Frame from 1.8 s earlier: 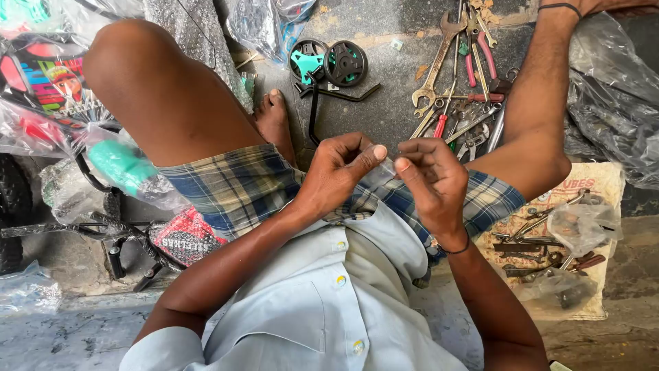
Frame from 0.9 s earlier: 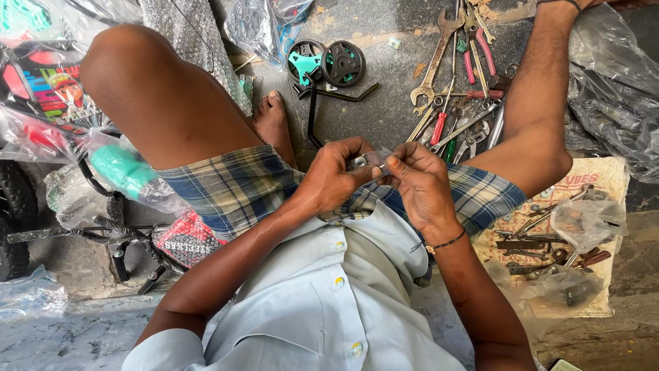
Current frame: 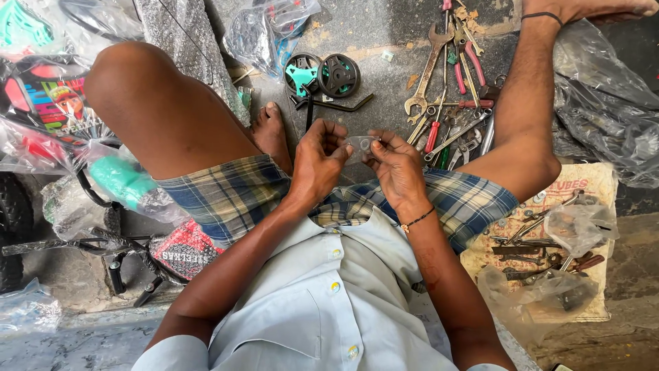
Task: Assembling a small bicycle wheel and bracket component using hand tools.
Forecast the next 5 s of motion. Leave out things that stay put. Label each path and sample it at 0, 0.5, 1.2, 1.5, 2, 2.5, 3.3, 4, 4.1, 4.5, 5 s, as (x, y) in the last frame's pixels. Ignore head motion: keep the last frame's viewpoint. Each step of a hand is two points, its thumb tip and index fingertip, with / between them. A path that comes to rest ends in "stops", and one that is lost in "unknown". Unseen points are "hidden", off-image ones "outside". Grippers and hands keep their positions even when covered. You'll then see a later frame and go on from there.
small clear plastic packet: (358, 148) (357, 138) (358, 92) (360, 95) (357, 99) (354, 137) stops
black training wheel: (339, 76) (339, 76) (339, 76) (339, 76) (339, 76) (339, 76) (295, 50) (295, 62) stops
teal three-pronged hub cap: hidden hidden hidden hidden hidden hidden (298, 47) (298, 62) stops
black metal wheel bracket: (309, 113) (309, 113) (309, 113) (309, 113) (309, 113) (309, 113) (309, 113) (306, 130) (306, 127) (299, 138) (342, 132)
left hand: (351, 146)/(343, 137) (350, 146)/(345, 142) (342, 105)/(345, 104) (348, 102)/(347, 105) (350, 111)/(346, 110) (335, 113)/(317, 96) (290, 58)/(263, 51) (292, 89)/(293, 96) (301, 97)/(296, 95) (312, 118)/(307, 117) (348, 141)/(343, 130)
right hand: (377, 141)/(373, 136) (374, 135)/(364, 133) (375, 86)/(350, 100) (374, 88)/(352, 103) (374, 89)/(354, 104) (387, 114)/(382, 100) (345, 119)/(343, 107) (345, 121)/(351, 135) (374, 123)/(375, 119) (368, 137)/(372, 133) (369, 116)/(363, 110)

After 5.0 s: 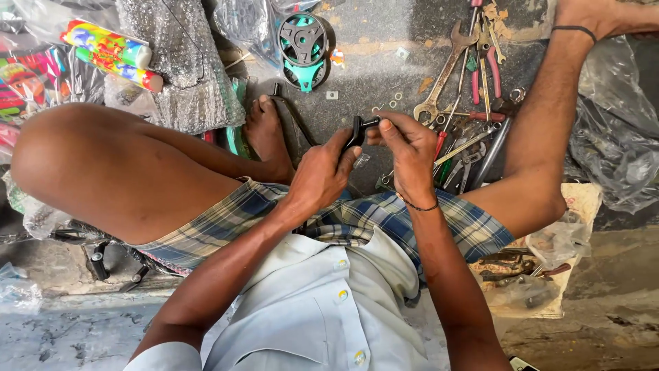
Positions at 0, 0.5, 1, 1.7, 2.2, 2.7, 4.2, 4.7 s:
black training wheel: (303, 38) (303, 38) (303, 38) (349, 76) (375, 120) (376, 106) (357, 112) (359, 113)
black metal wheel bracket: (352, 140) (355, 139) (325, 120) (312, 109) (360, 132) (347, 149) hidden hidden
left hand: (358, 150)/(351, 133) (355, 151)/(354, 133) (318, 135)/(315, 112) (305, 125)/(299, 97) (346, 155)/(355, 122) (368, 160)/(364, 130) (373, 152)/(341, 134) (376, 154)/(350, 123)
right hand: (382, 121)/(375, 112) (377, 129)/(383, 112) (376, 55)/(356, 61) (358, 71)/(345, 50) (350, 157)/(397, 84) (424, 92)/(424, 104) (401, 83)/(403, 79) (370, 115)/(374, 103)

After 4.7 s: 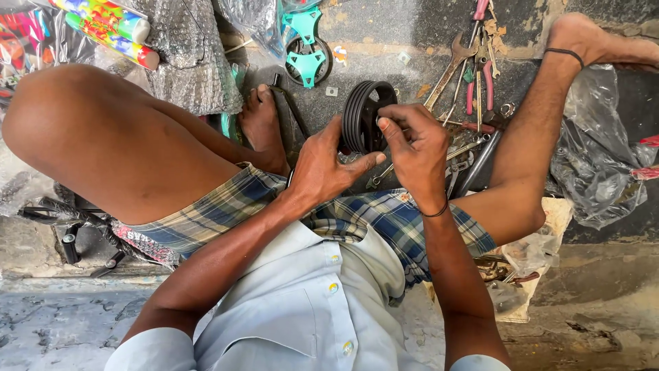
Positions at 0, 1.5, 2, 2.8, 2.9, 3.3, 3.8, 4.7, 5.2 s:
black training wheel: (369, 116) (352, 114) (369, 138) (370, 149) (372, 147) (411, 110) (405, 94) (420, 124) (433, 140)
black metal wheel bracket: hidden hidden hidden (281, 191) (280, 189) hidden hidden (302, 125) (310, 124)
pink-handled pliers: (479, 80) (479, 80) (479, 80) (479, 80) (479, 80) (479, 80) (471, 82) (479, 170) (456, 184)
left hand: (382, 159)/(357, 125) (366, 155)/(349, 113) (385, 183)/(364, 141) (387, 187)/(361, 141) (387, 186)/(362, 146) (391, 155)/(386, 99) (379, 79)/(387, 81) (401, 111)/(395, 109) (425, 101)/(398, 110)
right hand: (380, 120)/(385, 109) (371, 121)/(375, 113) (422, 127)/(435, 113) (401, 146)/(387, 134) (402, 146)/(387, 133) (515, 60)/(513, 54) (472, 99)/(473, 97) (463, 208)/(508, 174) (454, 227)/(481, 192)

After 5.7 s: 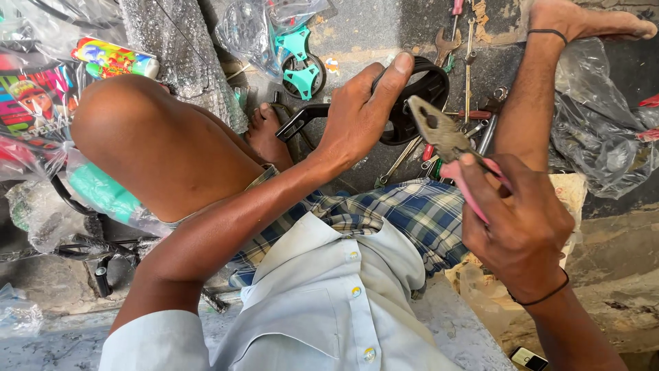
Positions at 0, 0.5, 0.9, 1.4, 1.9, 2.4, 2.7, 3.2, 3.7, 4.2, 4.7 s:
black metal wheel bracket: (303, 117) (301, 122) (304, 130) (365, 157) (361, 119) (355, 72) (354, 71) (357, 70) (357, 67) stops
pink-handled pliers: (459, 162) (481, 171) (457, 160) (491, 100) (489, 103) (422, 180) (418, 179) (420, 180) (425, 178) (421, 178) (415, 177)
left hand: (399, 72)/(385, 111) (392, 69)/(381, 106) (396, 69)/(383, 96) (404, 98)/(403, 89) (394, 109)/(391, 86) (402, 114)/(405, 84) (399, 118)/(410, 80) (401, 117)/(411, 83) (400, 120)/(407, 90) (387, 109)/(394, 74) (395, 114)/(404, 76)
right hand: (486, 188)/(478, 154) (485, 197)/(482, 161) (480, 187)/(482, 159) (447, 133)/(467, 119) (447, 137)/(459, 131) (429, 236)/(414, 207) (423, 241)/(413, 220) (423, 240)/(415, 224) (429, 238)/(427, 227) (427, 235)/(406, 200) (417, 229)/(410, 216)

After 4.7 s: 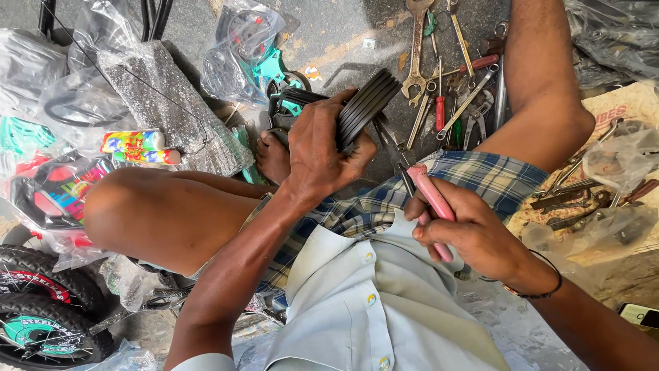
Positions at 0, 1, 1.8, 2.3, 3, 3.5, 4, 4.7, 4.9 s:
black training wheel: (368, 108) (178, 114) (315, 124) (417, 194) (439, 290) (455, 306) (425, 300) (381, 285) (377, 289)
teal three-pronged hub cap: (287, 102) (287, 102) (336, 152) (423, 234) (443, 339) (458, 360) (426, 341) (400, 308) (396, 307)
black metal wheel bracket: (299, 97) (227, 177) (276, 198) (310, 212) (338, 263) (333, 272) (350, 281) hidden hidden
pink-handled pliers: (412, 175) (391, 108) stops
left hand: (359, 128)/(349, 92) (164, 129)/(154, 127) (255, 129)/(299, 132) (424, 259)/(379, 194) (444, 348)/(425, 259) (462, 361)/(444, 293) (442, 354)/(416, 296) (399, 316)/(378, 266) (399, 316)/(381, 275)
right hand: (422, 232)/(415, 219) (316, 136)/(322, 122) (351, 163)/(356, 141) (431, 223)/(454, 222) (485, 321)/(501, 265) (499, 346)/(480, 255) (462, 305)/(452, 248) (413, 295)/(407, 251) (405, 308)/(399, 259)

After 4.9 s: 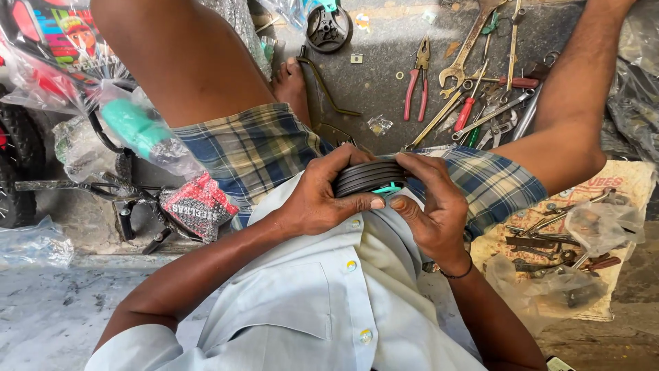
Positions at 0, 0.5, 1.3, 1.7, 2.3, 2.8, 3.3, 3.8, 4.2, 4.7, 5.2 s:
black training wheel: (370, 177) (367, 188) (364, 188) (363, 200) (152, 95) (103, 129) hidden hidden hidden hidden hidden
teal three-pronged hub cap: (387, 190) (379, 200) (376, 198) (363, 213) (190, 124) hidden hidden hidden hidden hidden hidden
black metal wheel bracket: hidden hidden hidden (354, 161) (208, 11) hidden hidden hidden hidden hidden hidden
black metal wheel bracket: (323, 88) (323, 88) (323, 88) (323, 88) (323, 88) (323, 88) (323, 88) (319, 95) (313, 89) (358, 46) (356, 104)
small metal washer: (399, 75) (399, 75) (399, 75) (399, 75) (399, 75) (399, 75) (399, 75) (399, 75) (382, 69) (405, 34) (364, 87)
left hand: (382, 207)/(376, 170) (389, 218)/(371, 188) (374, 210)/(366, 185) (382, 237)/(364, 198) (255, 147)/(175, 86) (114, 139)/(91, 132) (83, 25)/(76, 35) (320, 84)/(307, 76) (321, 75)/(309, 72) (352, 71)/(356, 30) (343, 122)/(353, 89)
right hand: (393, 198)/(403, 156) (384, 202)/(388, 170) (377, 205)/(384, 160) (367, 216)/(375, 182) (539, 254)/(568, 239) unknown

